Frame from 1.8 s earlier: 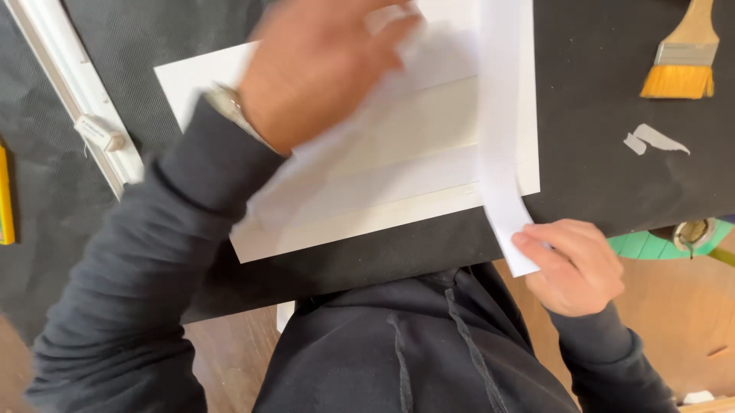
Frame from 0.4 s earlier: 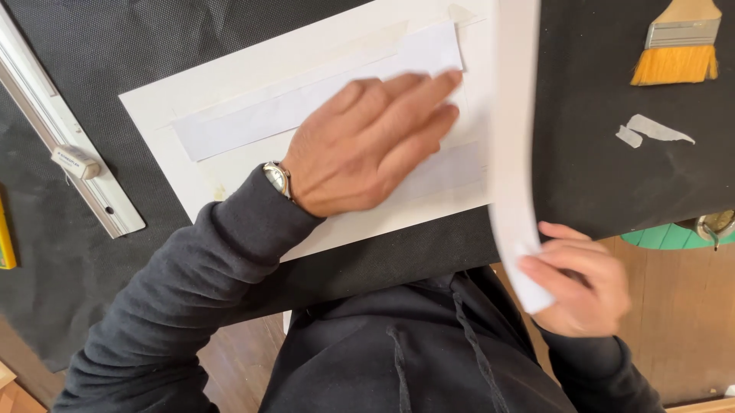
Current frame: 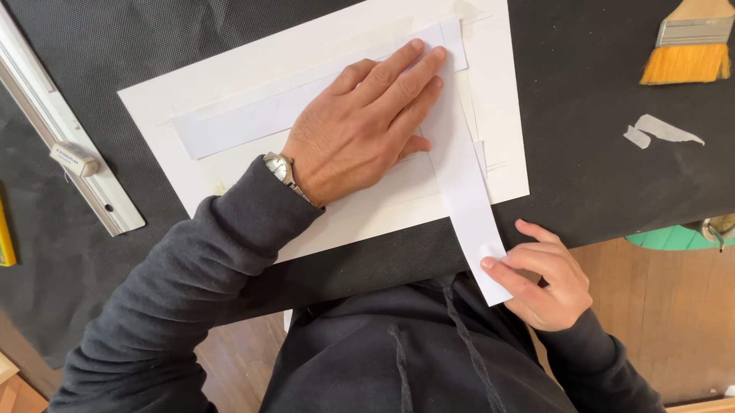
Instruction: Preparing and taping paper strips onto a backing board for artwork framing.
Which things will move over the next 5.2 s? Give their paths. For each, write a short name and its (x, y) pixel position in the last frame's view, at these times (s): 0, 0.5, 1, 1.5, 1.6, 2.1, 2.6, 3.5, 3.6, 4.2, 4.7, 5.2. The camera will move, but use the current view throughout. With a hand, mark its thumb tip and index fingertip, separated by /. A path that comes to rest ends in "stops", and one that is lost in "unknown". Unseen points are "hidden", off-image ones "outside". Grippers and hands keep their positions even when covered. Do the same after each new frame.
white paper strip: (459, 174) (460, 167) (458, 166) (457, 168) (456, 168) (455, 171) (459, 168) (457, 166) (458, 166) (457, 160) (456, 152) (451, 153)
left hand: (427, 148)/(437, 75) (426, 148)/(442, 74) (428, 150)/(441, 75) (427, 149)/(440, 73) (427, 149)/(439, 71) (428, 149)/(440, 73) (431, 153)/(440, 73) (434, 162)/(432, 72) (435, 162)/(431, 73) (441, 168)/(435, 71) (451, 173)/(438, 66) (446, 170)/(435, 71)
right hand: (493, 266)/(488, 260) (473, 270)/(480, 265) (483, 268)/(479, 266) (479, 270)/(476, 268) (477, 270)/(477, 267) (470, 275)/(474, 270) (475, 272)/(480, 268) (494, 271)/(473, 261) (494, 270)/(474, 260) (497, 273)/(471, 256) (494, 268)/(479, 250) (479, 174)/(497, 168)

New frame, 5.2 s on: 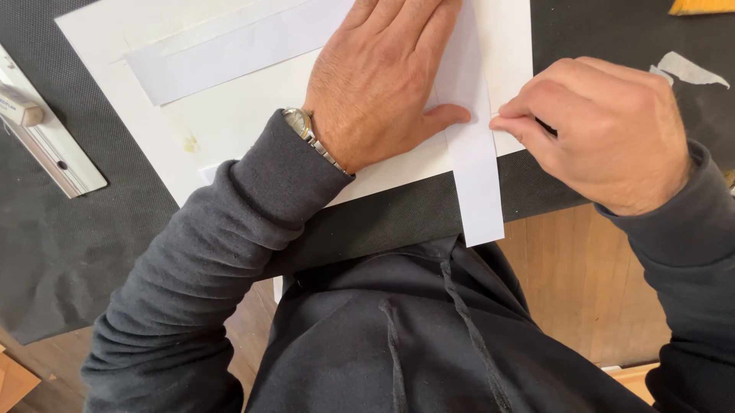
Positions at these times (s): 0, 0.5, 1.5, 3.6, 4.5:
white paper strip: (466, 94) (468, 92) (470, 95) (478, 91) (428, 21)
left hand: (458, 117)/outside (460, 116)/outside (464, 118)/outside (330, 12)/(334, 26) (255, 50)/(286, 36)
right hand: (500, 117)/(521, 109) (496, 115)/(522, 117) (499, 116)/(525, 124) (470, 249)/(463, 244) outside

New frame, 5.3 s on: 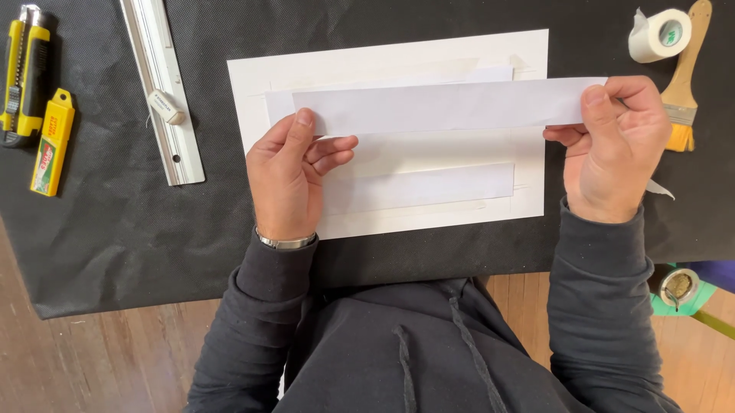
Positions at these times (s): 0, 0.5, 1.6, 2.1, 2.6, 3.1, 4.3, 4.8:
white paper strip: (450, 107) (511, 149) outside outside outside (417, 12) (405, 29) (404, 27)
left hand: (301, 115)/(322, 118) (398, 131)/(374, 32) (393, 14)/outside outside outside outside outside outside
right hand: (593, 96)/(594, 98) (676, 82)/(668, 79) (445, 9)/outside outside outside outside outside outside

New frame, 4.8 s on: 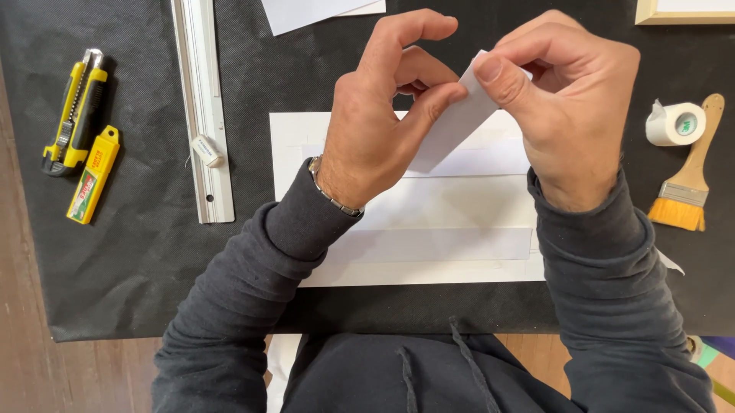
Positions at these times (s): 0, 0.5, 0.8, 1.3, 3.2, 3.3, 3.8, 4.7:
white paper strip: (462, 117) (459, 113) (462, 115) (451, 119) (326, 165) (347, 130) (372, 72) (375, 54)
yellow and black utility knife: (76, 112) (76, 112) (76, 112) (76, 112) hidden hidden (644, 29) (534, 66)
left hand: (460, 92)/(441, 19) (461, 78)/(457, 69) (464, 83)/(449, 89) (475, 88)/(470, 85) (332, 118)/(341, 119) (360, 82)/(369, 87) outside/(390, 6) outside
right hand: (477, 67)/(485, 67) (463, 83)/(478, 82) (462, 111)/(474, 95) (511, 102)/(505, 93) outside/(546, 12) outside outside/(627, 13) (557, 20)/(525, 32)

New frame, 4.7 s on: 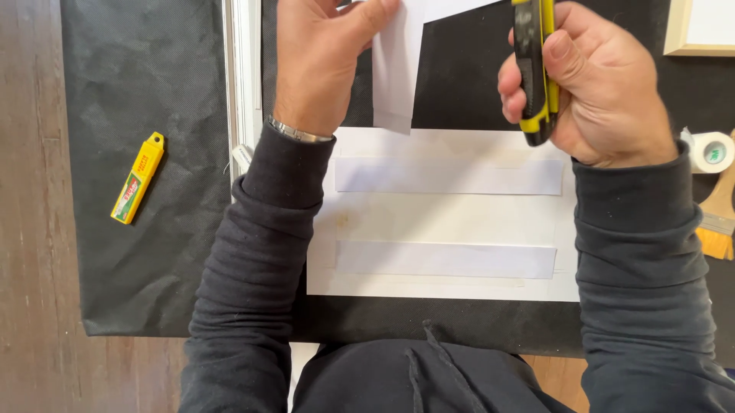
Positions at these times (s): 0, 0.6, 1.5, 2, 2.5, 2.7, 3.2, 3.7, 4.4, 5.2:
white paper strip: (397, 60) (395, 55) (392, 64) (391, 67) (403, 74) (413, 76) (429, 67) (439, 81) (420, 113) (425, 159)
yellow and black utility knife: (535, 57) (525, 56) (543, 47) (505, 143) (497, 147) (506, 132) (544, 98) (547, 94) (566, 101) (597, 109)
left hand: outside/(384, 9) (393, 5)/outside outside outside (384, 5)/(395, 16) (403, 7)/(407, 30) (429, 30)/(424, 26) (453, 42)/(461, 32) (459, 82)/(430, 79) (483, 118)/(434, 125)
right hand: (557, 33)/(529, 46) (537, 30)/(514, 43) (501, 70)/(518, 38) (484, 163)/(492, 149) (477, 170)/(483, 152) (482, 157)/(491, 142) (515, 118)/(525, 110) (519, 120)/(523, 91) (545, 126)/(542, 83) (580, 160)/(579, 107)

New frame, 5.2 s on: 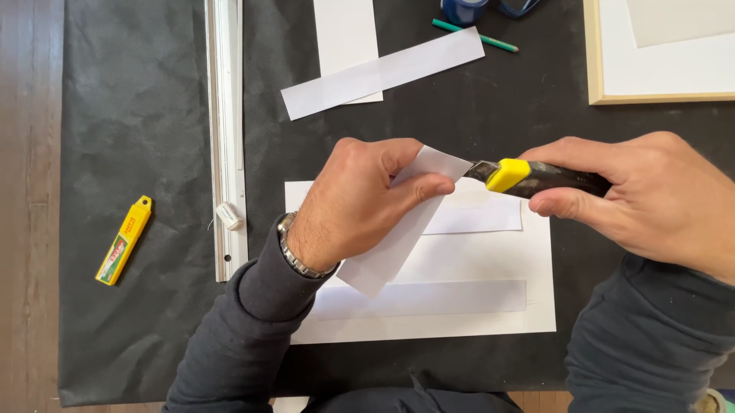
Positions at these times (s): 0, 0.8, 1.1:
yellow and black utility knife: (547, 179) (561, 190) (567, 180)
left hand: (452, 187)/(410, 192) (450, 203)/(401, 199) (433, 191)/(387, 186)
right hand: (542, 216)/(536, 169) (548, 218)/(535, 176) (561, 212)/(543, 172)

